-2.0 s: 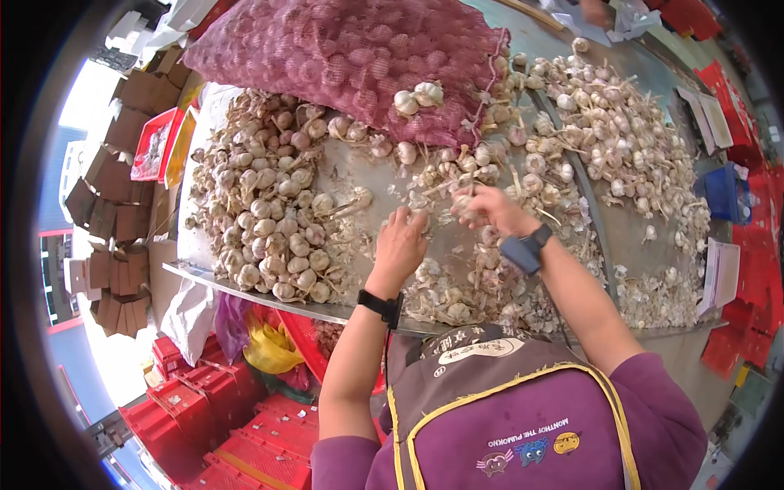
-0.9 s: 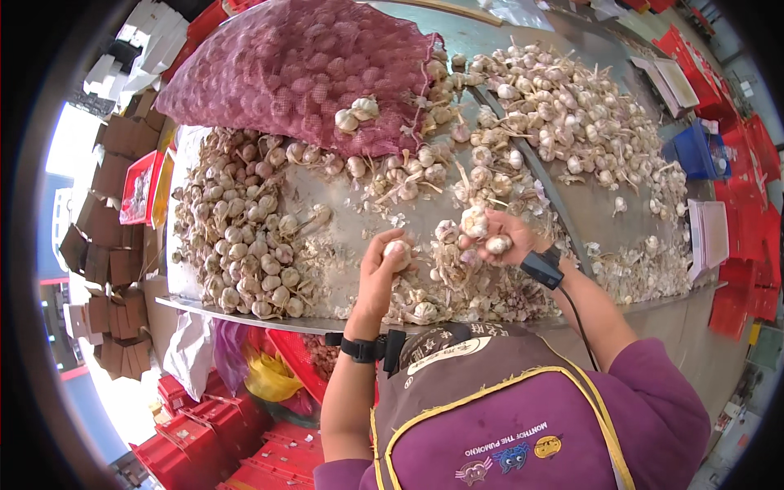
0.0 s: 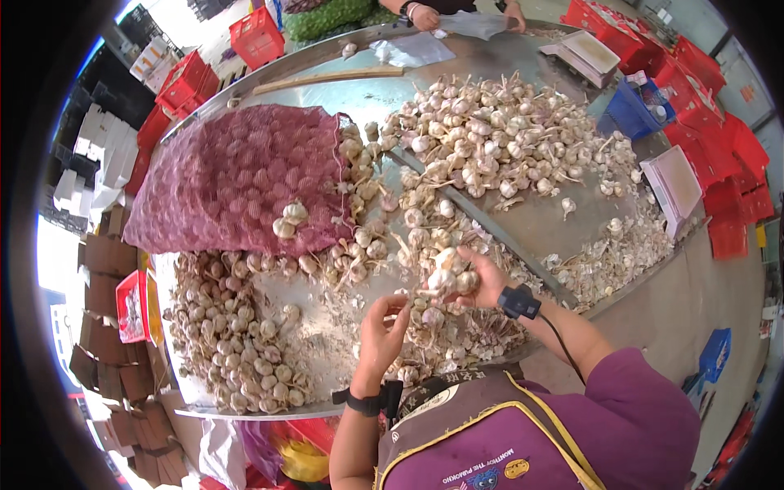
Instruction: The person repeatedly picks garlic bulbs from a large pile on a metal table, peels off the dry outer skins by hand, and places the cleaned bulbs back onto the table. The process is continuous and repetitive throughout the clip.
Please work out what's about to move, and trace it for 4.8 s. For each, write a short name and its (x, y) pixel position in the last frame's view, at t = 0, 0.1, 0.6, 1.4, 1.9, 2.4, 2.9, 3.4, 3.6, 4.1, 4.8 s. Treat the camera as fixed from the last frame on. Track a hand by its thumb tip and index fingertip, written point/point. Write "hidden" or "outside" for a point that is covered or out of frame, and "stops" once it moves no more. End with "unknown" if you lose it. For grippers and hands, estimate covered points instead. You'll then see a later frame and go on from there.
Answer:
white garlic bulb: (467, 282) (463, 291) (445, 339) hidden hidden hidden hidden hidden hidden hidden hidden
white garlic bulb: (450, 261) (440, 274) hidden hidden hidden hidden hidden hidden hidden hidden hidden
small white garlic bulb: hidden hidden hidden (383, 320) (378, 324) (381, 326) (382, 334) (378, 340) (377, 343) (378, 345) (378, 370)
left hand: (406, 311)/(403, 299) (404, 311)/(400, 299) (429, 334)/(420, 318) (370, 314)/(376, 306) (368, 320)/(370, 315) (372, 320)/(376, 318) (373, 329)/(375, 325) (368, 335)/(370, 330) (366, 337)/(368, 332) (366, 340)/(369, 336) (381, 367)/(378, 359)
right hand: (461, 245)/(436, 265) (449, 260)/(431, 279) (417, 326)/(413, 343) (553, 131)/(521, 136) (456, 132)/(454, 125) (443, 147)/(439, 142) (440, 149)/(437, 146) (421, 152)/(412, 139) (413, 149)/(409, 140) (345, 195)/(337, 203) (403, 364)/(397, 359)

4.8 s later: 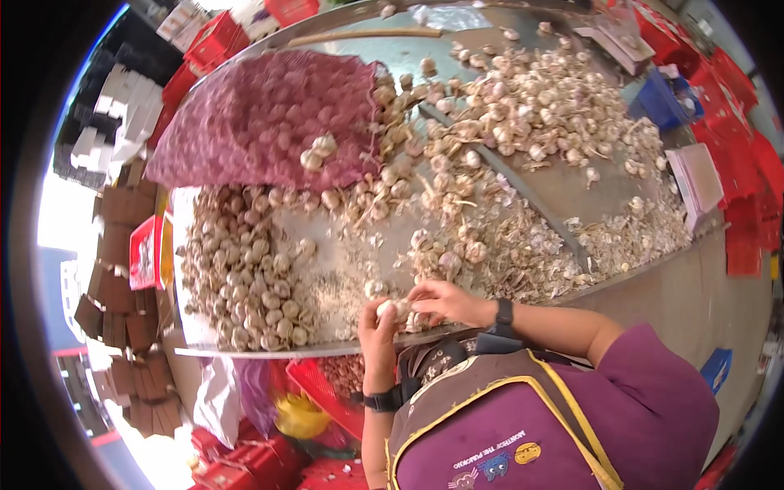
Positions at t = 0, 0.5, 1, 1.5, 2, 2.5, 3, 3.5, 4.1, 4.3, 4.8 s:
small white garlic bulb: (387, 310) (442, 298) (416, 346) hidden hidden hidden hidden hidden hidden hidden hidden
white garlic bulb: hidden (449, 263) (449, 263) (456, 248) (463, 230) (449, 249) (435, 266) hidden hidden hidden hidden
white garlic bulb: hidden hidden hidden hidden hidden (354, 268) (420, 257) hidden hidden hidden hidden
pinkish garlic bulb: hidden hidden hidden hidden hidden hidden hidden hidden (420, 161) (473, 149) (478, 177)
left hand: (391, 307)/(389, 300) (456, 306)/(443, 289) (429, 345)/(417, 335) (379, 338)/(365, 329) (430, 243)/(421, 233) (343, 254)/(357, 250) (424, 254)/(415, 239) (394, 186)/(391, 172) (385, 218)/(383, 202) (376, 196)/(377, 187) (414, 188)/(405, 179)
right hand: (413, 304)/(408, 301) (455, 297)/(443, 299) (458, 325)/(447, 329) (458, 269)/(442, 260) (472, 228)/(460, 225) (439, 211)/(428, 193) (430, 241)/(414, 259) (557, 86)/(521, 83) (416, 170)/(418, 157) (476, 137)/(468, 130) (467, 204)/(462, 188)

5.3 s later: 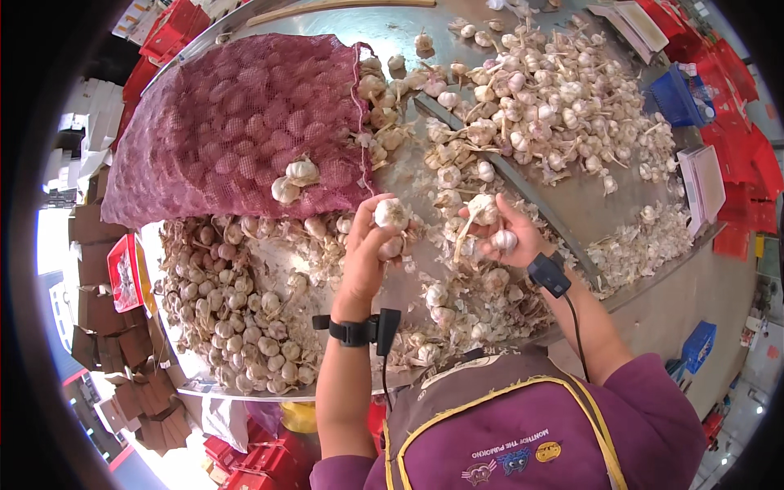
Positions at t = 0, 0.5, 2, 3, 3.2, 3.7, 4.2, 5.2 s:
pinkish garlic bulb: (503, 240) (496, 259) (579, 125) hidden hidden hidden hidden hidden
cream garlic bulb: (391, 246) (408, 278) hidden hidden hidden hidden hidden hidden
white garlic bulb: (391, 214) (398, 243) (567, 103) hidden hidden hidden hidden hidden
garlic bulb with long stem: (483, 208) (476, 228) hidden hidden hidden hidden hidden hidden
pinkish garlic bulb: hidden hidden (453, 176) (444, 183) (442, 189) (516, 146) hidden hidden
left hand: (388, 228)/(393, 196) (399, 261)/(393, 218) (424, 294)/(427, 269) (424, 234)/(413, 228) (407, 255)/(406, 249) (429, 255)/(426, 234) (427, 279)/(422, 262) (348, 277)/(347, 268)
right hand: (502, 192)/(464, 212) (491, 213)/(453, 224) (606, 110)/(564, 93) (445, 196)/(445, 170) (441, 199)/(440, 187) (544, 123)/(503, 127) (457, 160)/(428, 140) (477, 201)/(448, 174)

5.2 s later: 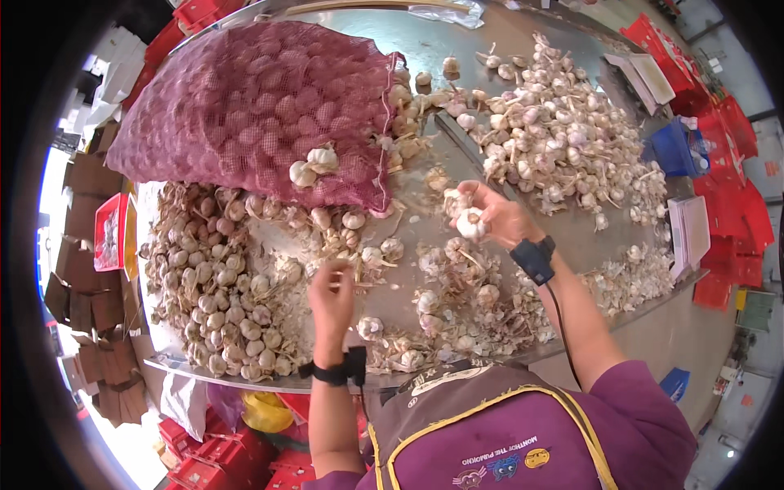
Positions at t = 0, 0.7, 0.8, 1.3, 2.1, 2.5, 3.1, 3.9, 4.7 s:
garlic bulb with stem: (457, 249) (457, 249) (455, 248) (421, 256) hidden hidden hidden hidden hidden
small garlic bulb with stem: hidden hidden hidden (278, 362) (312, 423) hidden hidden hidden hidden
white garlic bulb: hidden (428, 301) (428, 301) (428, 301) (434, 294) (437, 291) (454, 308) (482, 337) hidden
pale garlic bulb: hidden hidden hidden hidden hidden hidden (485, 291) (463, 309) hidden
white garlic bulb: hidden hidden hidden (411, 360) (411, 360) (411, 360) (416, 344) (424, 321) hidden
left hand: (346, 271)/(346, 262) (370, 241)/(346, 220) (359, 244)/(341, 225) (285, 355)/(284, 345) (310, 426)/(308, 423) (332, 366)/(321, 357) (439, 319)/(432, 313) (426, 353)/(431, 354) (402, 354)/(388, 349)
right hand: (483, 216)/(459, 187) (479, 205)/(468, 188) (465, 247)/(447, 237) (417, 266)/(412, 239) (391, 322)/(374, 314) (443, 295)/(435, 280) (489, 304)/(489, 284) (478, 293)/(436, 322) (567, 223)/(542, 210)

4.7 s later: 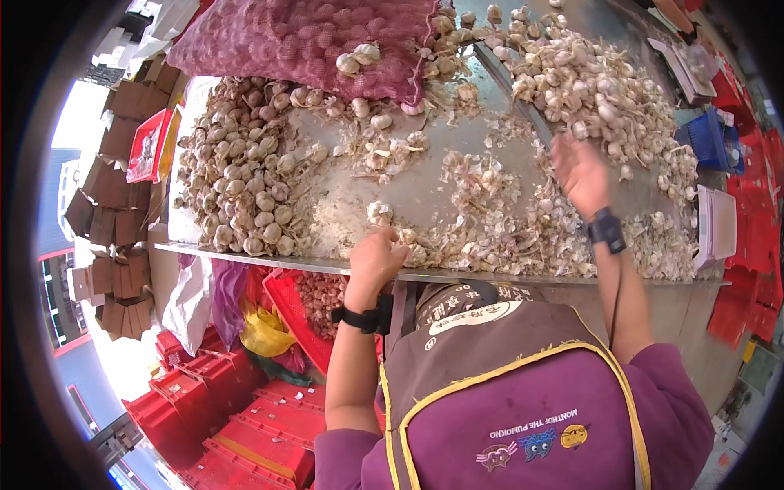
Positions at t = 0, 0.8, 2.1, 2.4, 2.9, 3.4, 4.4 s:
white garlic bulb: hidden (498, 186) (468, 152) hidden hidden hidden hidden
cream garlic bulb: hidden hidden (377, 124) (447, 174) (591, 70) hidden hidden
left hand: (405, 248)/(392, 243) (364, 153)/(355, 142) (386, 128)/(378, 119) (441, 182)/(447, 147) (373, 163)/(368, 144) (352, 140)/(369, 161) (388, 171)/(384, 158)
right hand: (585, 143)/(563, 134) (499, 181)/(492, 183) (467, 122)/(445, 125) (454, 153)/(427, 162) (607, 69)/(582, 55) (404, 168)/(391, 155) (605, 83)/(575, 66)

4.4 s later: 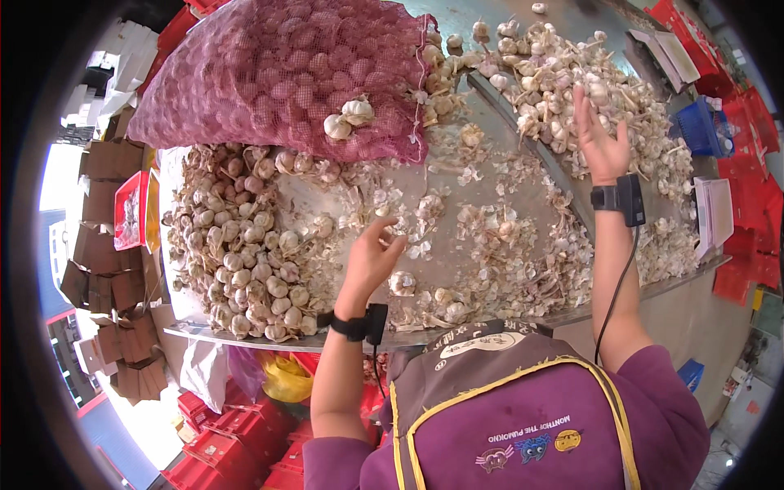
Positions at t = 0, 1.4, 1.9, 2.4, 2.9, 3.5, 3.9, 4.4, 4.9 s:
flaky white garlic bulb: (402, 283) (407, 280) (459, 280) hidden hidden hidden hidden hidden hidden
left hand: (404, 240)/(395, 223) (405, 294)/(405, 266) (460, 300)/(462, 268) (412, 273)/(407, 258) (377, 220)/(358, 200) (412, 252)/(397, 224) (436, 295)/(405, 270) (518, 313)/(496, 259) (531, 299)/(522, 268)
right hand: (615, 113)/(582, 94) (474, 288)/(443, 265) (462, 248)/(435, 276) (601, 97)/(564, 85) (451, 203)/(442, 188) (650, 245)/(659, 236) (578, 293)/(591, 246) (551, 309)/(548, 252) (524, 302)/(520, 261)

